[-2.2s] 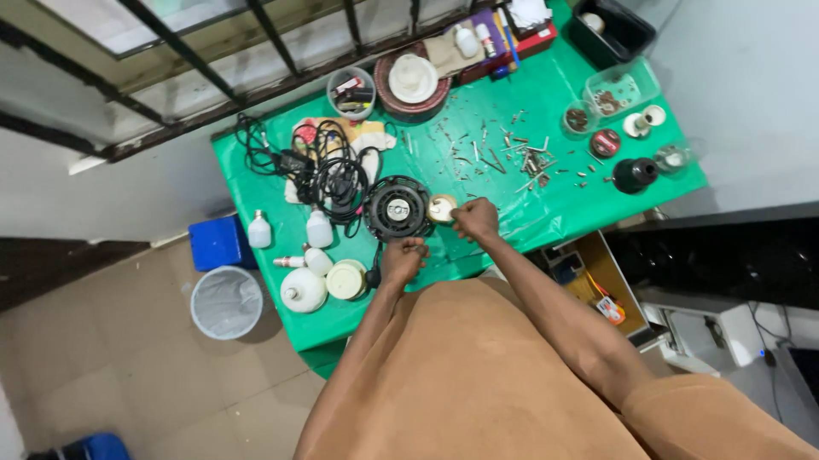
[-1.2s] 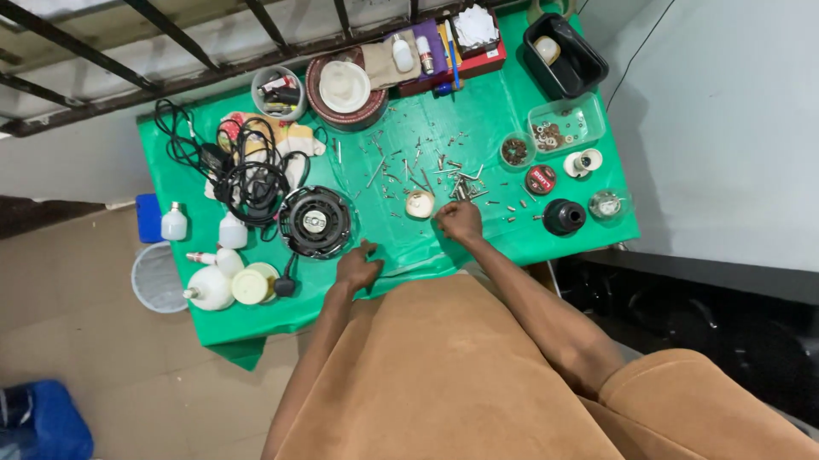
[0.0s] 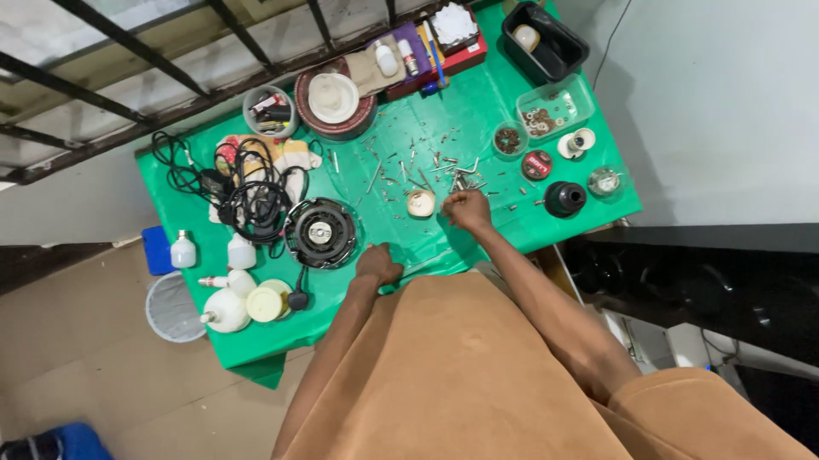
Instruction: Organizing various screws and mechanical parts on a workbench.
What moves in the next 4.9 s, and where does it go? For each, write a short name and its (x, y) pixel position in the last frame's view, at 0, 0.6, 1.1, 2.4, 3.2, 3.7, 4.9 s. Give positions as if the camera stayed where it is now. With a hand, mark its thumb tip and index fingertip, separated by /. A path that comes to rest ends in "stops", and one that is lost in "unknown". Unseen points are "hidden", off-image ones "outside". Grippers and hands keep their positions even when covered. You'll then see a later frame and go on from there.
right hand: (443, 205)/(444, 208) (501, 215)/(507, 208) (504, 210)/(508, 210) (533, 204)/(540, 192) (437, 204)/(434, 206) (503, 201)/(513, 194) (471, 202)/(470, 198)

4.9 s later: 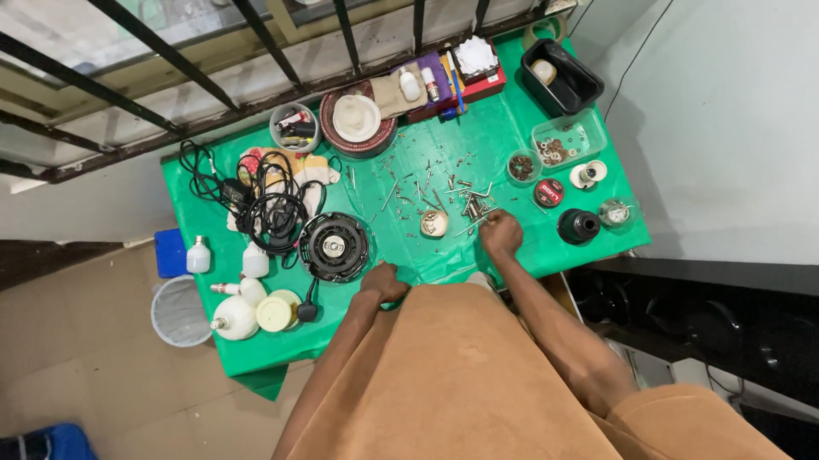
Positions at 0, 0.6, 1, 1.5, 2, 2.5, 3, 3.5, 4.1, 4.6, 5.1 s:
left hand: (408, 288)/(393, 270) (404, 288)/(392, 276) (404, 288)/(391, 276) (403, 288)/(391, 268) (404, 288)/(392, 268) (404, 288)/(395, 269) (404, 286)/(395, 272) (405, 284)/(396, 267) (408, 287)/(397, 267) (397, 290)/(390, 270) (388, 294)/(382, 274)
right hand: (490, 221)/(488, 217) (460, 224)/(465, 223) (458, 227)/(459, 226) (477, 209)/(478, 208) (478, 214)/(482, 214) (473, 216)/(476, 209) (451, 218)/(458, 216) (455, 183)/(461, 183) (454, 192)/(457, 194) (450, 228)/(452, 232) (427, 246)/(431, 254)

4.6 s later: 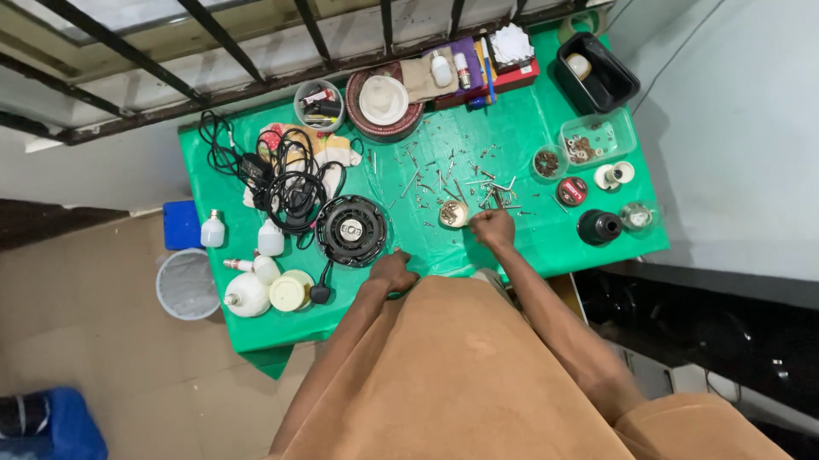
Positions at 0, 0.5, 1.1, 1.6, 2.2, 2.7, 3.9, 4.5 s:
small round cream lid: (453, 213) (453, 213) (453, 213) (453, 213) (453, 213) (458, 222) (423, 250) (445, 221)
left hand: (414, 277)/(407, 256) (404, 280)/(398, 260) (406, 281)/(403, 255) (410, 279)/(403, 259) (414, 285)/(406, 262) (414, 286)/(405, 264) (428, 247)/(432, 239) (442, 220)/(446, 213)
right hand: (471, 219)/(472, 223) (447, 235)/(450, 244) (486, 229)/(492, 224) (487, 223)/(491, 218) (456, 213)/(462, 215) (468, 224)/(471, 219) (437, 251)/(441, 240) (466, 216)/(468, 212)

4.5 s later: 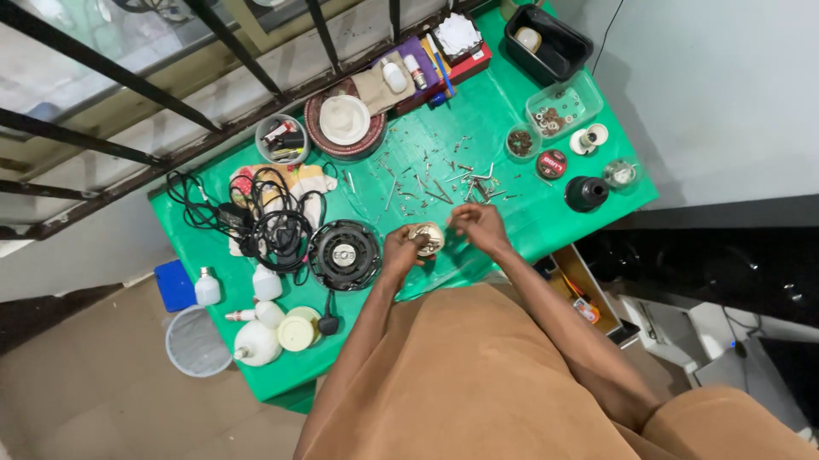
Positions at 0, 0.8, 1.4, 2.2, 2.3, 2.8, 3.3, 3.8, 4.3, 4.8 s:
small round cream lid: (427, 239) (461, 214) (468, 199) (476, 191) (476, 190) (486, 180) (487, 171) (552, 99) (540, 107) (539, 110)
left hand: (426, 236)/(428, 228) (462, 211)/(460, 202) (469, 196)/(467, 188) (478, 189)/(475, 179) (479, 188)/(477, 177) (484, 189)/(476, 166) (489, 181)/(473, 158) (456, 202)/(442, 184) (432, 251)/(414, 239) (441, 260)/(418, 240)
right hand: (449, 225)/(450, 220) (527, 142)/(538, 107) (526, 134)/(539, 105) (522, 134)/(551, 103) (523, 136)/(546, 107) (512, 150)/(503, 150) (505, 166)/(503, 165) (574, 101)/(572, 99) (562, 105)/(561, 100) (492, 203)/(494, 199)

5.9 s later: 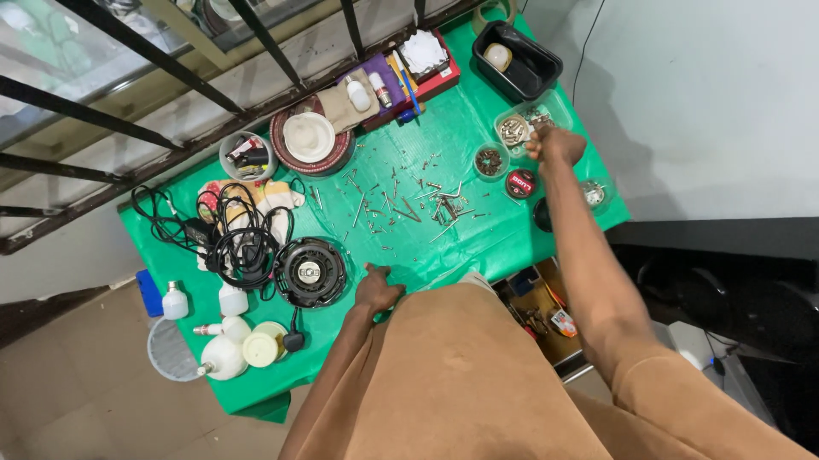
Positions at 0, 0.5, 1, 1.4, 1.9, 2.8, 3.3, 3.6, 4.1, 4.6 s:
left hand: (404, 288)/(386, 268) (404, 289)/(386, 270) (401, 292)/(383, 268) (400, 297)/(384, 276) (396, 300)/(385, 277) (392, 301)/(381, 281) (389, 302)/(379, 282) (390, 302)/(378, 281) (394, 300)/(384, 280) (398, 301)/(387, 282)
right hand: (541, 128)/(540, 129) (500, 163)/(493, 160) (460, 228)/(453, 216) (444, 260)/(440, 242) (457, 249)/(454, 229) (452, 247)/(448, 221) (437, 248)/(432, 213) (432, 252)/(420, 222) (441, 201)/(440, 192) (464, 190)/(463, 185)

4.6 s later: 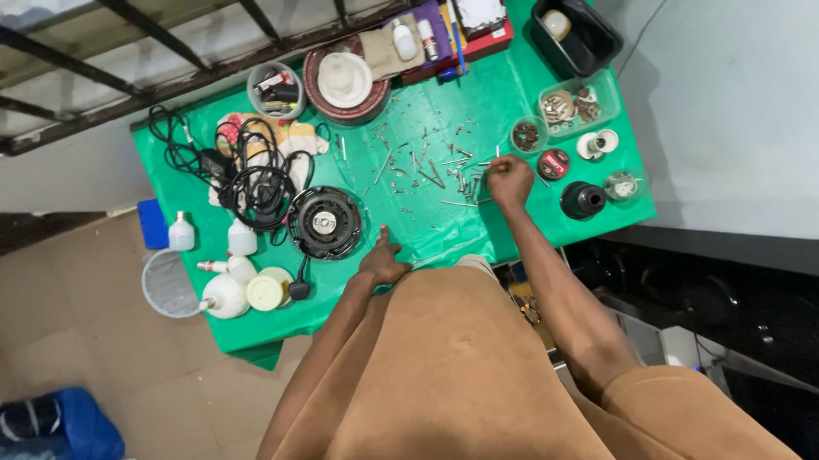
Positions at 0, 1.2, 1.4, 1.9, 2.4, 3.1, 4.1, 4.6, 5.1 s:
left hand: (410, 268)/(400, 248) (412, 270)/(398, 249) (411, 269)/(398, 249) (410, 270)/(398, 250) (405, 276)/(396, 251) (400, 277)/(393, 258) stops
right hand: (495, 166)/(495, 161) (472, 172)/(474, 179) (452, 188)/(459, 199) (434, 209)/(434, 217) (408, 240)/(387, 213) (399, 238)/(379, 212) (377, 223)/(356, 189) (386, 221)/(361, 188) (415, 220)/(396, 181)

